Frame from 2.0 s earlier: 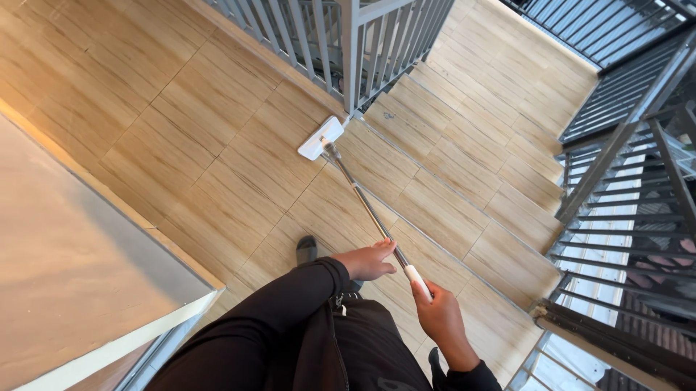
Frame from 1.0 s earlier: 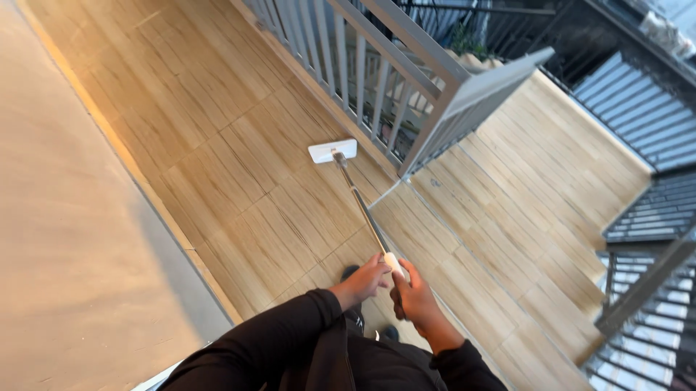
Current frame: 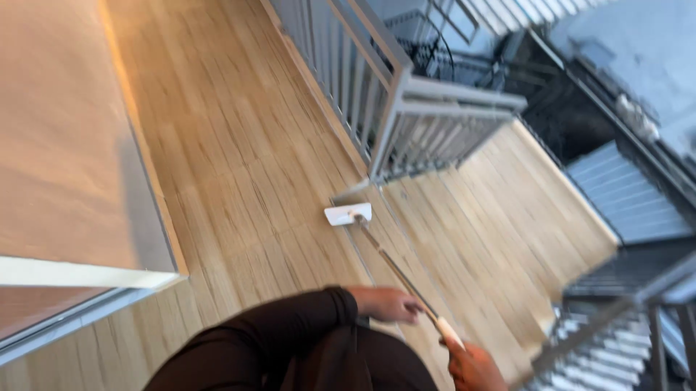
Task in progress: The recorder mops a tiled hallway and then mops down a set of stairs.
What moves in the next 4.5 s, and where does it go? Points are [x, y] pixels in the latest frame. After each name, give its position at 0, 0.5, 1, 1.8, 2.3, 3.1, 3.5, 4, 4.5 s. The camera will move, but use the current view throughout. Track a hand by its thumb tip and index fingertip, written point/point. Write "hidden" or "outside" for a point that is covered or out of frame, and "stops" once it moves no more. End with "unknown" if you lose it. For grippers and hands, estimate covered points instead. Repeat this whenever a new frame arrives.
white flat mop with metal handle: [389, 261] [380, 279] [383, 294] [417, 240] [430, 259] [424, 261] [417, 258] outside outside
left hand: [417, 325]/[422, 316] [410, 375]/[408, 361] [405, 385]/[418, 364] [443, 300]/[444, 287] [450, 324]/[443, 307] [444, 338]/[431, 327] [415, 317]/[412, 310] outside outside
right hand: [451, 341]/[442, 350] [415, 371]/[411, 384] [419, 390]/outside [468, 320]/[457, 328] [478, 349]/[478, 352] [455, 367]/[456, 365] [434, 345]/[434, 344] outside outside

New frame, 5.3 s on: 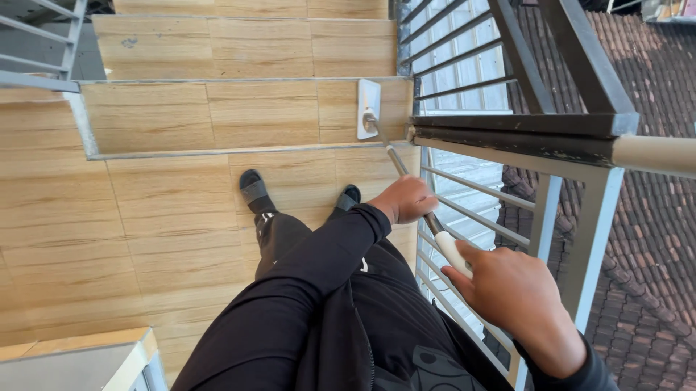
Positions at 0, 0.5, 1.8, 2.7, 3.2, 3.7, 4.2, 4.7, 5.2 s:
white flat mop with metal handle: [397, 161] [183, 167] [398, 173] [325, 161] [132, 160] [102, 166] [307, 182] [472, 185] [468, 180]
left hand: [433, 204]/[421, 212] [272, 193]/[261, 205] [445, 223]/[446, 206] [375, 205]/[367, 216] [225, 182]/[224, 198] [199, 185]/[204, 181] [384, 222]/[382, 214] [500, 230]/[489, 226] [506, 213]/[485, 219]
right hand: [447, 270]/[459, 243] [276, 254]/[284, 228] [457, 289]/[470, 263] [374, 280]/[390, 247] [214, 242]/[229, 215] [188, 227]/[201, 211] [389, 265]/[395, 247] [510, 278]/[525, 265] [516, 268]/[528, 253]

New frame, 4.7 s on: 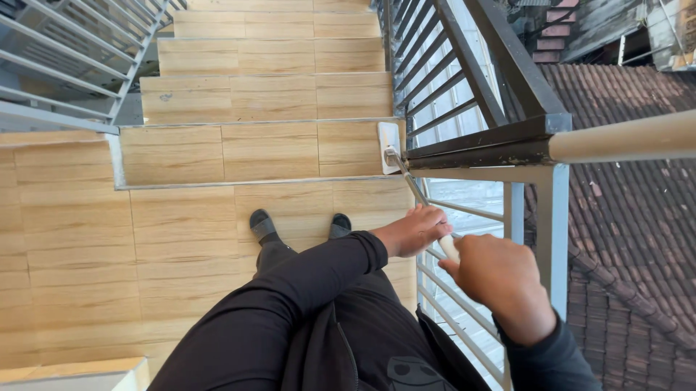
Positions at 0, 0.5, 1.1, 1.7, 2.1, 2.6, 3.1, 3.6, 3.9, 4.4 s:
white flat mop with metal handle: [413, 185] [410, 180] [288, 184] [91, 195] [62, 220] [154, 308] outside outside outside outside
left hand: [448, 230]/[445, 230] [452, 213]/[441, 224] [358, 200]/[349, 218] [177, 208]/[181, 217] [159, 225]/[163, 222] [249, 304]/[239, 289] [270, 386]/[260, 369] outside outside outside
right hand: [442, 266]/[461, 255] [444, 254]/[461, 243] [340, 254]/[358, 229] [153, 250]/[167, 232] [142, 262]/[159, 249] [271, 317]/[269, 295] [307, 382]/[308, 367] outside outside outside

